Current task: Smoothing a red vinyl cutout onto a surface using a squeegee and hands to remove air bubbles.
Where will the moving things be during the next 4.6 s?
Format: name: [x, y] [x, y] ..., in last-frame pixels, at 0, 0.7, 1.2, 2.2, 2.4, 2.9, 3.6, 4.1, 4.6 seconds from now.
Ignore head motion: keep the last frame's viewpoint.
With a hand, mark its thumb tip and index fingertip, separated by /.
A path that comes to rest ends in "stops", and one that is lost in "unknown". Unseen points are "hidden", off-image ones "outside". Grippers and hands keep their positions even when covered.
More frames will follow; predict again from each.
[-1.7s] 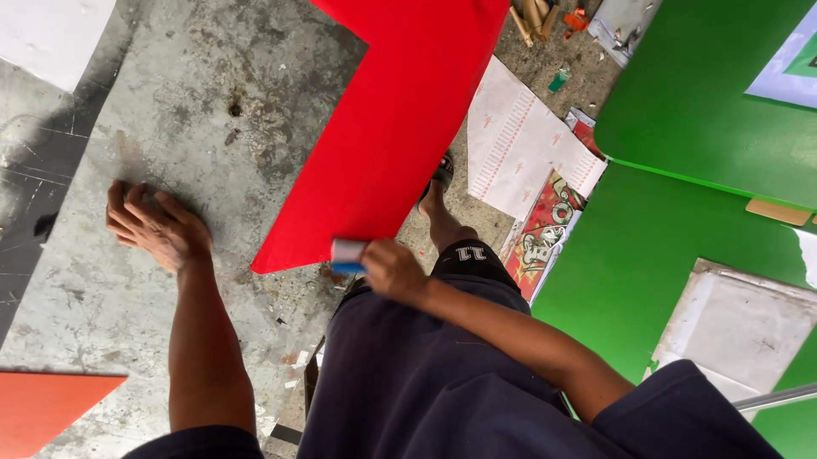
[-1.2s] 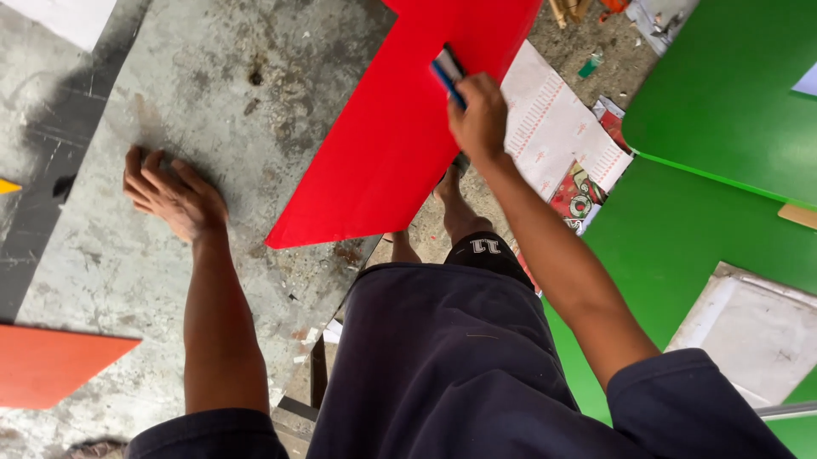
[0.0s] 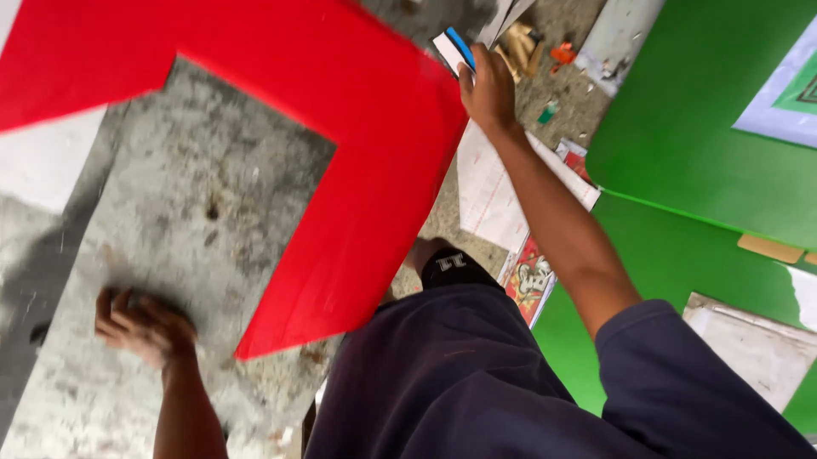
white and blue squeegee: [453, 52] [391, 9] [425, 155] [390, 119] [382, 111] [329, 88] [292, 65] [265, 37] hidden
left hand: [137, 302]/[131, 296] [141, 275]/[124, 284] [127, 277]/[128, 289] [128, 280]/[125, 290] [133, 284]/[126, 295] [122, 286]/[120, 295] [137, 290]/[125, 297] [125, 284]/[119, 292] [131, 285]/[123, 292]
right hand: [459, 72]/[463, 63] [401, 29]/[393, 3] [439, 155]/[420, 157] unknown

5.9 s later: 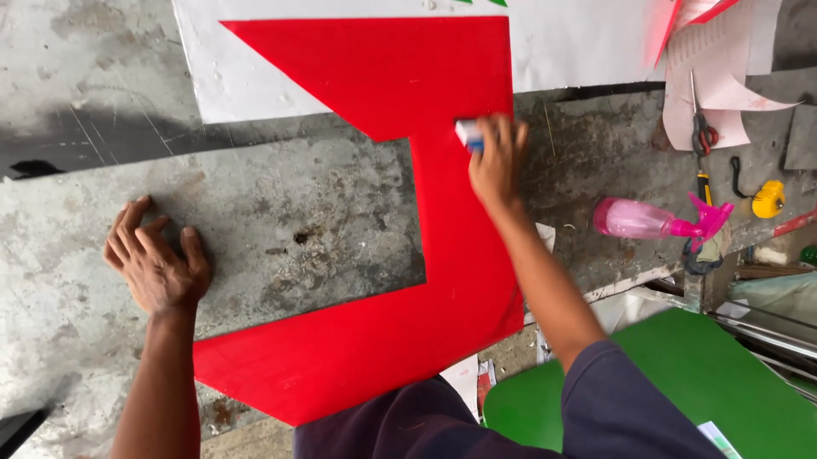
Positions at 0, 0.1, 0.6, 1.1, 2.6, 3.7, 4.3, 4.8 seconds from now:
white and blue squeegee: [474, 133] [472, 171] [487, 26] [525, 101] [503, 133] [408, 92] [485, 115] [485, 115]
right hand: [485, 146]/[481, 125] [481, 184]/[472, 159] [507, 39]/[495, 27] [521, 90]/[534, 88] [500, 128]/[519, 115] [407, 88]/[428, 71] [381, 123]/[381, 118] [375, 128]/[374, 121]

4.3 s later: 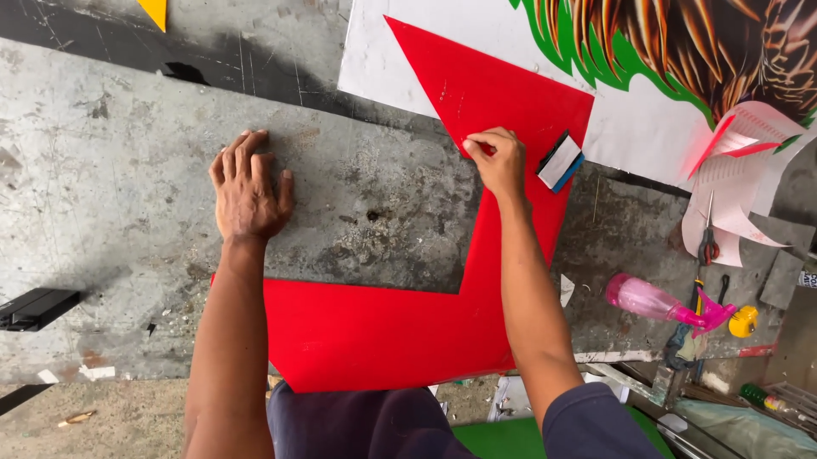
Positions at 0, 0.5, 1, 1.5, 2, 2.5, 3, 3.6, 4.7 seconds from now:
white and blue squeegee: [560, 163] [560, 163] [560, 163] [560, 162] [470, 94] [551, 155] [394, 26] [611, 148] [601, 101]
right hand: [467, 141]/[469, 137] [460, 144]/[462, 137] [455, 146]/[458, 140] [560, 148]/[577, 164] [475, 85]/[505, 71] [548, 148]/[571, 148] [395, 40]/[426, 15] [604, 152]/[627, 143] [604, 115]/[610, 109]

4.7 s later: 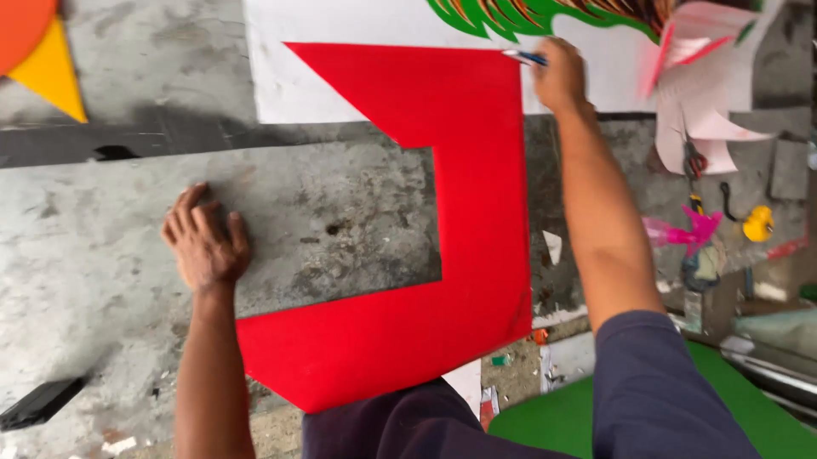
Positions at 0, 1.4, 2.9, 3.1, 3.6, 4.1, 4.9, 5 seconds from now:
white and blue squeegee: [526, 57] [398, 355] [391, 343] [323, 349] [251, 363] [373, 336] [418, 335] [366, 340]
left hand: [236, 213]/[221, 207] [249, 228]/[233, 224] [234, 226]/[216, 213] [235, 225]/[219, 219] stops
right hand: [538, 70]/[540, 62] [405, 370]/[404, 361] [387, 349]/[406, 344] [325, 352]/[340, 346] [261, 361]/[283, 340] [365, 346]/[392, 335] [415, 342]/[421, 348] [364, 350]/[371, 356]

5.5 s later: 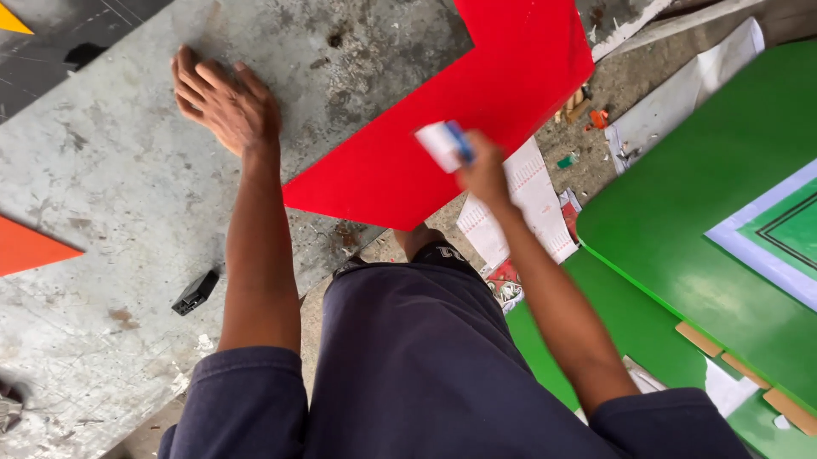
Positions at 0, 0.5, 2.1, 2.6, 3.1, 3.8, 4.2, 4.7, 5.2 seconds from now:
white and blue squeegee: [446, 145] [466, 136] [367, 219] [529, 19] outside [548, 19] [399, 183] [520, 75] [428, 161]
left hand: [237, 66]/[207, 58] [239, 65]/[213, 61] [252, 54]/[232, 61] [251, 42]/[231, 55] [250, 56]/[235, 64] [250, 45]/[235, 52] [248, 45]/[233, 52] [242, 68]/[220, 69] [236, 70]/[213, 65]
right hand: [454, 151]/[462, 151] [477, 155]/[476, 139] [374, 225]/[390, 230] [532, 28]/[544, 25] outside [559, 24]/[564, 26] [414, 198]/[413, 187] [519, 91]/[523, 86] [440, 177]/[445, 169]

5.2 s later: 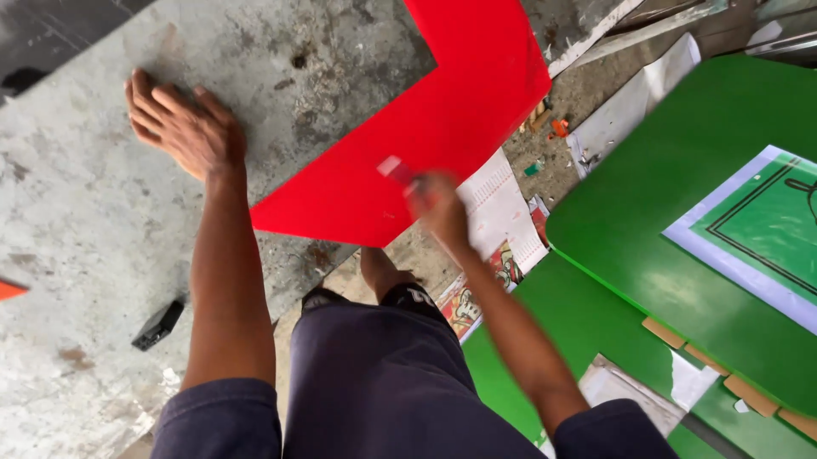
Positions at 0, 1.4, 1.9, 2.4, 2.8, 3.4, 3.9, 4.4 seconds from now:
white and blue squeegee: [400, 175] [262, 246] [319, 182] [353, 216] [521, 74] [501, 107] outside outside
left hand: [196, 89]/[171, 85] [196, 81]/[173, 86] [199, 81]/[176, 88] [199, 79]/[174, 85] [193, 76]/[157, 72] [207, 73]/[187, 73] [203, 74]/[179, 72] [200, 80]/[178, 74]
right hand: [412, 190]/[417, 182] [271, 252]/[275, 253] [327, 205]/[330, 202] [364, 227]/[365, 215] [523, 84]/[533, 82] [519, 107]/[507, 99] outside outside

